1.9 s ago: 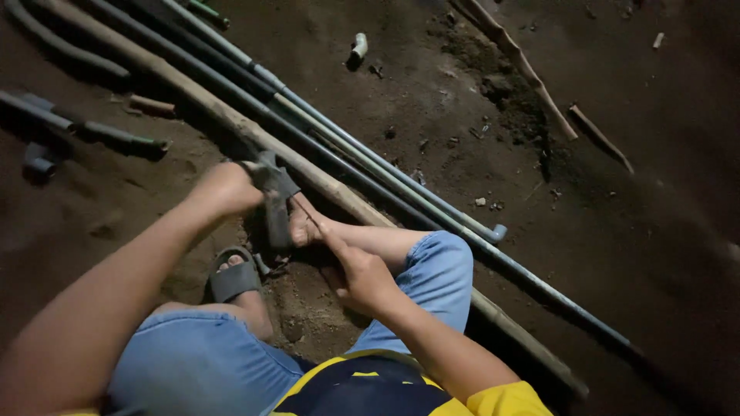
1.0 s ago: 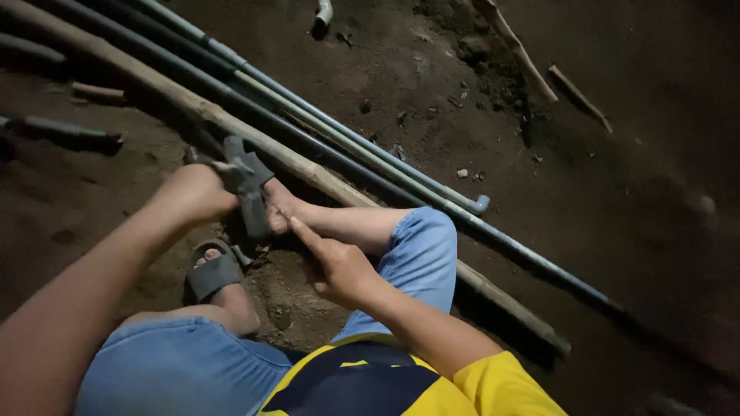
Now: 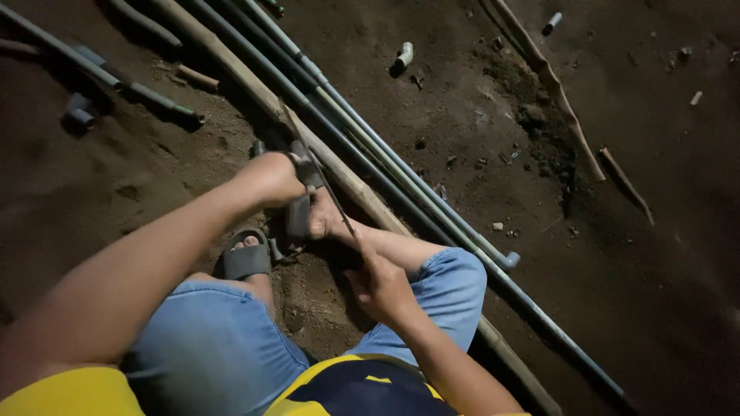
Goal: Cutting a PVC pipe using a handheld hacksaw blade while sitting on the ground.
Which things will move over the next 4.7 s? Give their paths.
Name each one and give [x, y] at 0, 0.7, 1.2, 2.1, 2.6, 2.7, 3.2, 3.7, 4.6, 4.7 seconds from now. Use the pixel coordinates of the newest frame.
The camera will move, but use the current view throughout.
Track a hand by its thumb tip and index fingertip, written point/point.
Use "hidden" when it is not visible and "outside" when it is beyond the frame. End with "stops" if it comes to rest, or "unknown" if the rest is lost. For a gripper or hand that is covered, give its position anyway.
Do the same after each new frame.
hacksaw blade: [318, 171] [320, 173] [331, 153] [357, 172] [315, 154] [316, 146] [302, 148] [311, 166] [335, 159] [337, 161]
short grey PVC pipe: [305, 171] [301, 161] [323, 163] [335, 151] [301, 155] [317, 159] [290, 148] [289, 146] [323, 163] [323, 165]
left hand: [301, 189]/[286, 189] [288, 185]/[284, 172] [313, 184]/[297, 186] [328, 174]/[318, 175] [296, 186]/[291, 188] [303, 183]/[300, 189] [294, 177]/[287, 179] [299, 174]/[286, 181] [323, 190]/[306, 189] [322, 191]/[305, 195]
right hand: [345, 276]/[356, 229] [350, 276]/[360, 226] [355, 259]/[362, 212] [377, 265]/[385, 222] [366, 257]/[361, 214] [366, 252]/[357, 203] [364, 261]/[358, 212] [376, 253]/[364, 214] [372, 254]/[375, 216] [377, 252]/[376, 216]

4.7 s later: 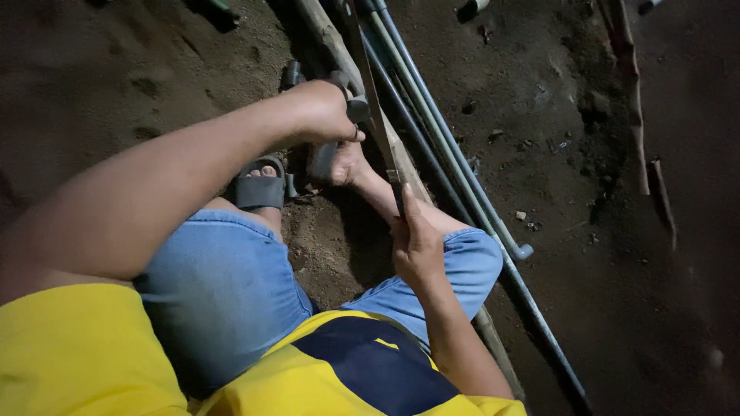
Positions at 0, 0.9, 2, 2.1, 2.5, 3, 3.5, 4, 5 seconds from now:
hacksaw blade: [376, 110] [366, 99] [365, 97] [367, 102] [392, 115] [391, 125] [399, 110] [370, 129] [362, 122]
short grey PVC pipe: [357, 110] [353, 116] [353, 120] [352, 115] [376, 120] [372, 111] [384, 121] [352, 119] [344, 108]
left hand: [349, 140]/[328, 139] [336, 139]/[322, 133] [356, 158]/[342, 144] [357, 159]/[337, 146] [379, 159]/[354, 139] [374, 139]/[350, 138] [386, 151]/[360, 146] [360, 157]/[343, 132] [354, 144]/[341, 122]
right hand: [394, 220]/[405, 182] [384, 219]/[387, 180] [364, 226]/[387, 178] [369, 228]/[391, 181] [385, 240]/[413, 196] [394, 248]/[413, 205] [380, 237]/[413, 192] [363, 241]/[392, 191] [348, 243]/[377, 195]

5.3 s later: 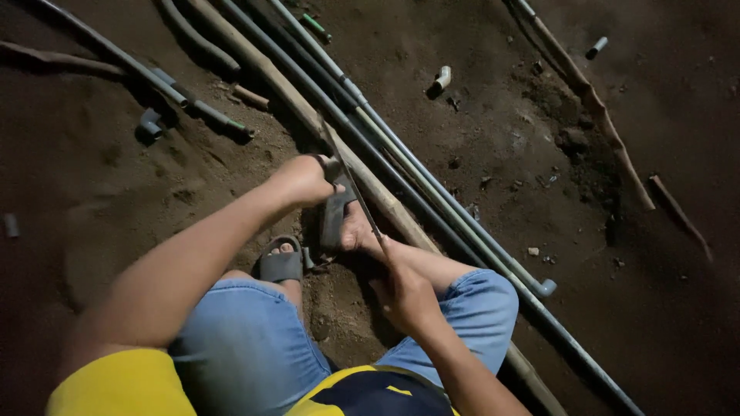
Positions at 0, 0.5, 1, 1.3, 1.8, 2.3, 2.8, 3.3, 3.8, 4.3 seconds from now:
hacksaw blade: [351, 183] [339, 158] [347, 165] [342, 153] [341, 157] [350, 165] [342, 162] [325, 164] [329, 151] [351, 150]
short grey PVC pipe: [332, 169] [331, 172] [331, 162] [335, 164] [330, 162] [325, 160] [321, 150] [191, 199] [188, 200] [210, 204]
left hand: [343, 191]/[329, 176] [326, 193]/[320, 176] [328, 186]/[322, 174] [340, 190]/[325, 177] [340, 196]/[321, 187] [324, 192]/[306, 191] [315, 168]/[296, 173] [314, 162]/[296, 158] [312, 153]/[294, 148] [323, 172]/[313, 173]
right hand: [369, 285]/[382, 230] [358, 268]/[371, 214] [370, 266]/[382, 214] [366, 263]/[378, 211] [365, 255]/[375, 205] [374, 254]/[389, 204] [375, 252]/[381, 210] [385, 247]/[373, 221] [383, 241]/[375, 212] [388, 234]/[384, 205]

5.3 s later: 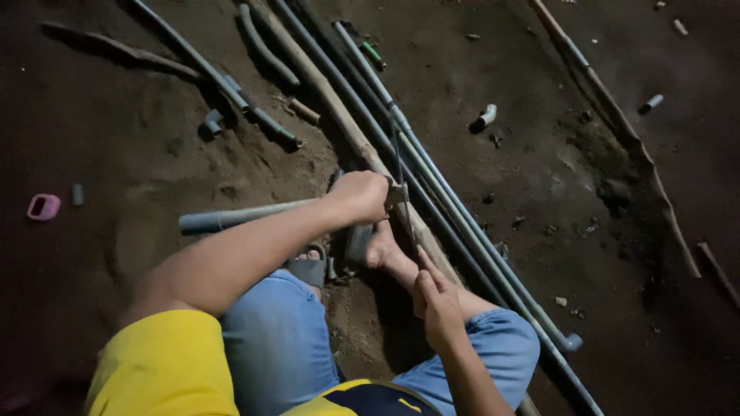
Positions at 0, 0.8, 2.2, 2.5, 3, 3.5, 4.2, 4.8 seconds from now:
hacksaw blade: [406, 202] [384, 206] [384, 208] [387, 191] [391, 205] [407, 191] [408, 190] [401, 214]
short grey PVC pipe: [277, 210] [367, 186] [368, 184] [374, 193] [373, 186] [399, 202] [399, 199] [382, 187]
left hand: [375, 209]/[370, 203] [359, 203]/[355, 188] [362, 207]/[360, 193] [368, 213]/[358, 205] [367, 208]/[357, 199] [384, 220]/[374, 217] [379, 215]/[368, 215] [375, 206]/[365, 205]
right hand: [424, 274]/[418, 250] [404, 280]/[404, 248] [411, 280]/[404, 253] [413, 276]/[407, 251] [419, 284]/[414, 255] [428, 274]/[425, 246] [428, 278]/[422, 252] [427, 288]/[422, 264]

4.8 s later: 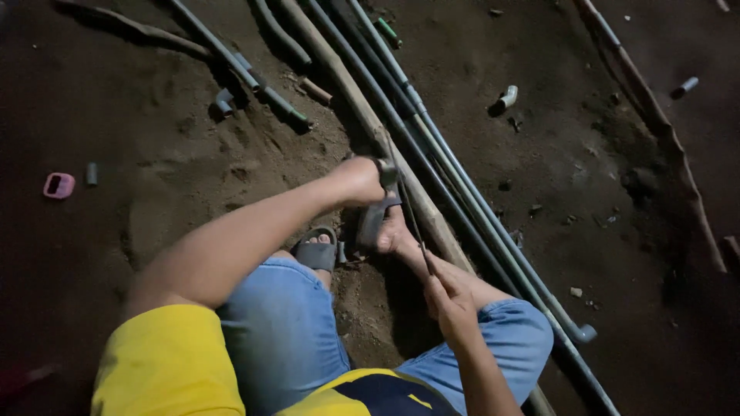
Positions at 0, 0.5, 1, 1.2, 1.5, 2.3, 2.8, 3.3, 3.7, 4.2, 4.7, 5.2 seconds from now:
hacksaw blade: [407, 202] [401, 181] [397, 181] [400, 201] [399, 195] [402, 200] [409, 205] [409, 203] [408, 200] [397, 191] [378, 173] [397, 164]
short grey PVC pipe: [387, 174] [390, 182] [314, 230] [319, 233] [318, 233] [321, 236] [328, 238] [326, 236] [325, 235] [319, 238] [320, 226] [393, 169]
left hand: [379, 194]/[370, 193] [413, 226]/[391, 203] [418, 191]/[407, 201] [420, 199]/[408, 208] [415, 192]/[408, 200] [418, 199]/[407, 211] [432, 203]/[416, 215] [432, 198]/[405, 216] [430, 201]/[415, 209] [422, 187]/[402, 188] [401, 197]/[390, 192] [406, 194]/[395, 186]
right hand: [432, 278]/[427, 253] [427, 268]/[425, 242] [407, 257]/[415, 251] [398, 256]/[404, 251] [411, 265]/[424, 264] [402, 268]/[416, 267] [408, 265]/[413, 257] [413, 266]/[421, 269] [414, 266]/[425, 265] [371, 273]/[389, 240] [388, 263]/[403, 236] [421, 271]/[419, 252]

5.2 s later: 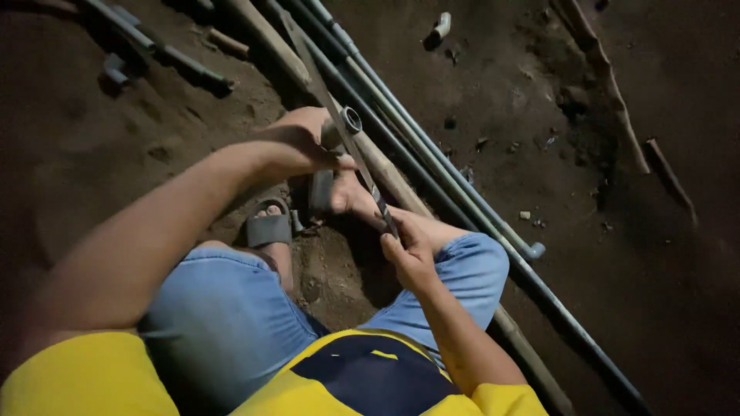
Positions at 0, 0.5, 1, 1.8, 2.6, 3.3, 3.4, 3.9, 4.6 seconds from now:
hacksaw blade: [340, 125] [422, 99] [360, 131] [324, 114] [330, 141] [343, 133] [343, 140] [327, 148] [327, 148]
short grey PVC pipe: [335, 131] [311, 110] [174, 177] [169, 182] [95, 242] [169, 200] [113, 232] [308, 136] [313, 139]
left hand: [353, 157]/[341, 150] [309, 137]/[296, 117] [306, 139]/[300, 121] [299, 145]/[290, 150] [304, 158]/[296, 158] [321, 158]/[314, 170] [311, 144]/[304, 160] [306, 160]/[292, 153] [307, 163]/[292, 163]
right hand: [382, 236]/[378, 217] [393, 229]/[393, 202] [377, 236]/[379, 192] [363, 220]/[357, 174] [370, 230]/[356, 183] [372, 235]/[370, 188] [380, 236]/[374, 190] [365, 241]/[351, 199] [366, 235]/[352, 190]

